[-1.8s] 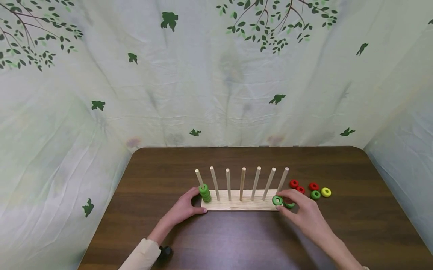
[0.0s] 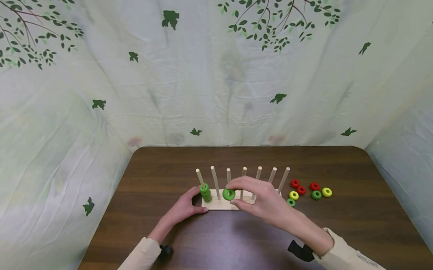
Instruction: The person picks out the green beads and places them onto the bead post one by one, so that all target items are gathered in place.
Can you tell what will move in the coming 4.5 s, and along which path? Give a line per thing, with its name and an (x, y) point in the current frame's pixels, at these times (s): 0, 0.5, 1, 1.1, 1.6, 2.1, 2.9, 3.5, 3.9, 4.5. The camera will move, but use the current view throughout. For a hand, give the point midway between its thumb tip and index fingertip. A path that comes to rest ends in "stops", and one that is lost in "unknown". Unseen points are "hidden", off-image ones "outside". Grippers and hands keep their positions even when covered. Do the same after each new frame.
green wooden ring bead: (229, 194) (214, 184) (203, 170) (201, 168) (198, 167) (197, 170) (203, 185) stops
right hand: (223, 197) (208, 186) (197, 172) (195, 170) (191, 169) (191, 172) (190, 169) (198, 190) (210, 197) (232, 206)

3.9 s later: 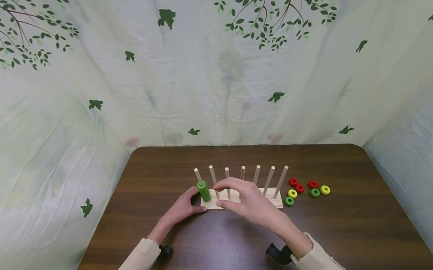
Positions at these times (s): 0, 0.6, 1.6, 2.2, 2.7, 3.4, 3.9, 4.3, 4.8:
green wooden ring bead: (289, 201) (289, 201) (289, 201) (289, 201) (289, 202) (289, 202) (290, 202) (287, 202) (280, 200)
right hand: (209, 197) (230, 205) (270, 208) (283, 201) (280, 200) (280, 202) (282, 202) (279, 202) (273, 202)

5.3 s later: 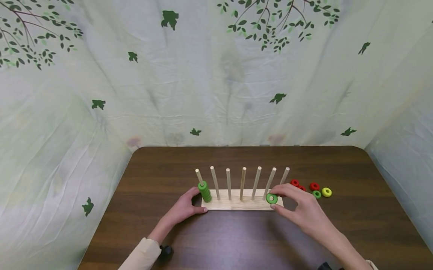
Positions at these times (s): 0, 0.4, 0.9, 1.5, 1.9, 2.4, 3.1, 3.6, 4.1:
green wooden ring bead: (271, 198) (260, 194) (245, 192) (229, 182) (218, 176) (205, 169) (198, 167) (197, 170) (198, 172)
right hand: (264, 201) (253, 197) (240, 196) (223, 186) (211, 179) (199, 171) (191, 169) (190, 172) (190, 174)

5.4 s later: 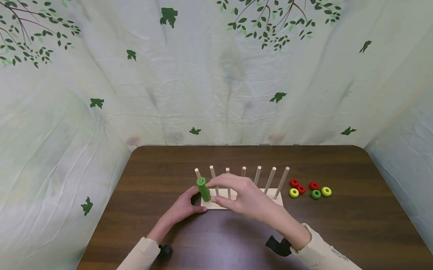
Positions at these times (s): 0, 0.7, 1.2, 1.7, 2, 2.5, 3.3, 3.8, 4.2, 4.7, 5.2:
green wooden ring bead: (315, 194) (315, 194) (315, 194) (315, 194) (315, 194) (315, 194) (314, 194) (315, 195) (315, 197) (310, 200) (303, 198)
right hand: (203, 195) (233, 212) (257, 216) (287, 211) (300, 206) (310, 199) (306, 194) (307, 194) (306, 196) (302, 200) (294, 197)

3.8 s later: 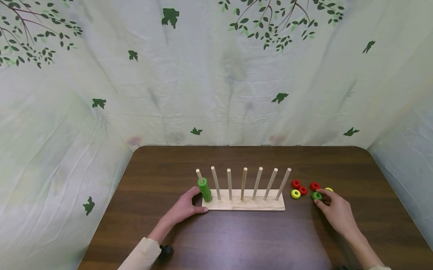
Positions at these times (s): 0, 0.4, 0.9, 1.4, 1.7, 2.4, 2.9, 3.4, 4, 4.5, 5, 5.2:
green wooden ring bead: (317, 197) (317, 198) (312, 202) (305, 199) (299, 198) (286, 196) (270, 193) (254, 184) (231, 173) (213, 167) (202, 165) (199, 167)
right hand: (308, 196) (308, 198) (304, 201) (296, 199) (292, 198) (278, 198) (263, 195) (247, 188) (224, 176) (207, 170) (195, 168) (192, 170)

